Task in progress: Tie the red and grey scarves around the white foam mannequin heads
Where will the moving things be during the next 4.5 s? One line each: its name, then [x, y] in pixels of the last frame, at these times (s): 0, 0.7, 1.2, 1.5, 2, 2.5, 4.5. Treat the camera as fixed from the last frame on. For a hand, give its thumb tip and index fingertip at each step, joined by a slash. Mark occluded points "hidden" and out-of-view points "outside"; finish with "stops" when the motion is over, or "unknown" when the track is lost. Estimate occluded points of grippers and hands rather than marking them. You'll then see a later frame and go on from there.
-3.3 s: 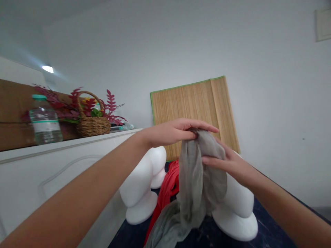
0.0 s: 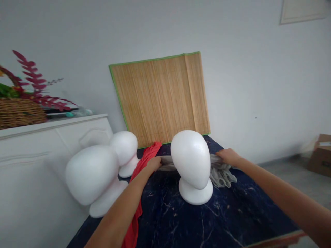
grey scarf: [217, 169] [224, 193] [215, 192] [215, 196] [208, 215] [200, 206] [191, 242]
left hand: [167, 165]/[164, 164] [191, 197]/[191, 193] [197, 203]/[196, 197] [194, 201]/[195, 190] [194, 202]/[195, 192] [189, 198]/[193, 195] outside

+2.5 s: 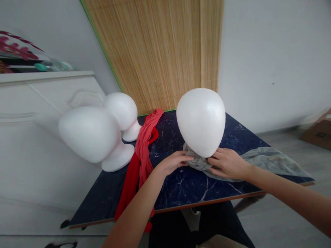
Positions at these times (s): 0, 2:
grey scarf: [204, 165] [196, 191]
left hand: [196, 159]/[198, 157] outside/[182, 227]
right hand: [211, 166]/[213, 166] [217, 176]/[211, 173]

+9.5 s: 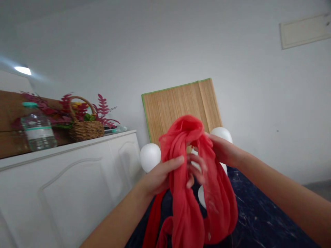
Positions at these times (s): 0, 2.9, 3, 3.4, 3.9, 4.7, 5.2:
coral red scarf: [194, 172] [217, 216] [219, 217] [219, 218] [216, 212] [217, 213] [222, 214]
right hand: [204, 135]/[193, 144] [218, 201]/[214, 200] [214, 206]/[213, 202] [222, 206]/[224, 206] [222, 198]/[230, 206] [235, 201]/[222, 186] [227, 197]/[224, 197]

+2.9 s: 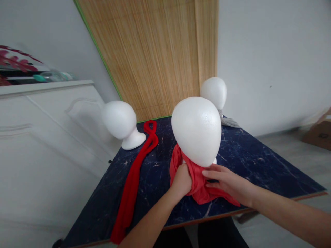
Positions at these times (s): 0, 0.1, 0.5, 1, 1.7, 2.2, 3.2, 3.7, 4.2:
coral red scarf: [198, 180] [199, 179] [199, 180] [196, 174] [197, 174] [202, 175] [202, 178] [211, 171] [200, 180]
right hand: [203, 172]/[197, 167] [197, 177]/[195, 167] [205, 173]/[207, 172] [206, 164]/[213, 170] [217, 163]/[206, 148] [210, 158]/[206, 158] [208, 164]/[200, 152] [207, 161]/[205, 158] [215, 163]/[204, 142]

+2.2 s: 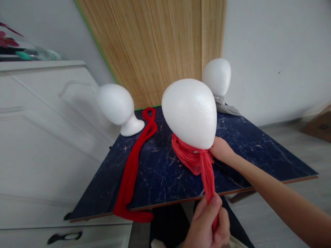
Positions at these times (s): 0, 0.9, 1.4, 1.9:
coral red scarf: [199, 160] [199, 162] [208, 157] [196, 164]
left hand: [212, 194]/[216, 205] [232, 223]/[235, 237] [284, 204]/[282, 217] [167, 166]/[169, 159]
right hand: [207, 145]/[203, 145] [206, 150]/[198, 139] [205, 147]/[202, 145] [213, 148]/[203, 129]

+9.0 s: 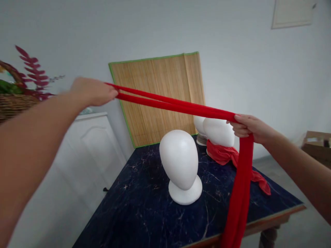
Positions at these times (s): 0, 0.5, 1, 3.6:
deep red scarf: [217, 114] [216, 172] [210, 186] [193, 205]
left hand: [121, 104]/[111, 106] [148, 161]/[144, 161] [177, 219]/[182, 200] outside
right hand: [230, 119]/[231, 126] [200, 156]/[201, 156] [202, 184]/[204, 188] [201, 194]/[192, 181]

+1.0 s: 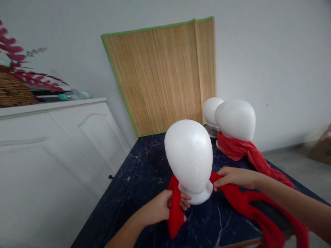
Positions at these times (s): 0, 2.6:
deep red scarf: [222, 186] [201, 205]
left hand: [186, 227]/[191, 202] outside
right hand: [214, 185]/[216, 189] [211, 195]/[201, 178]

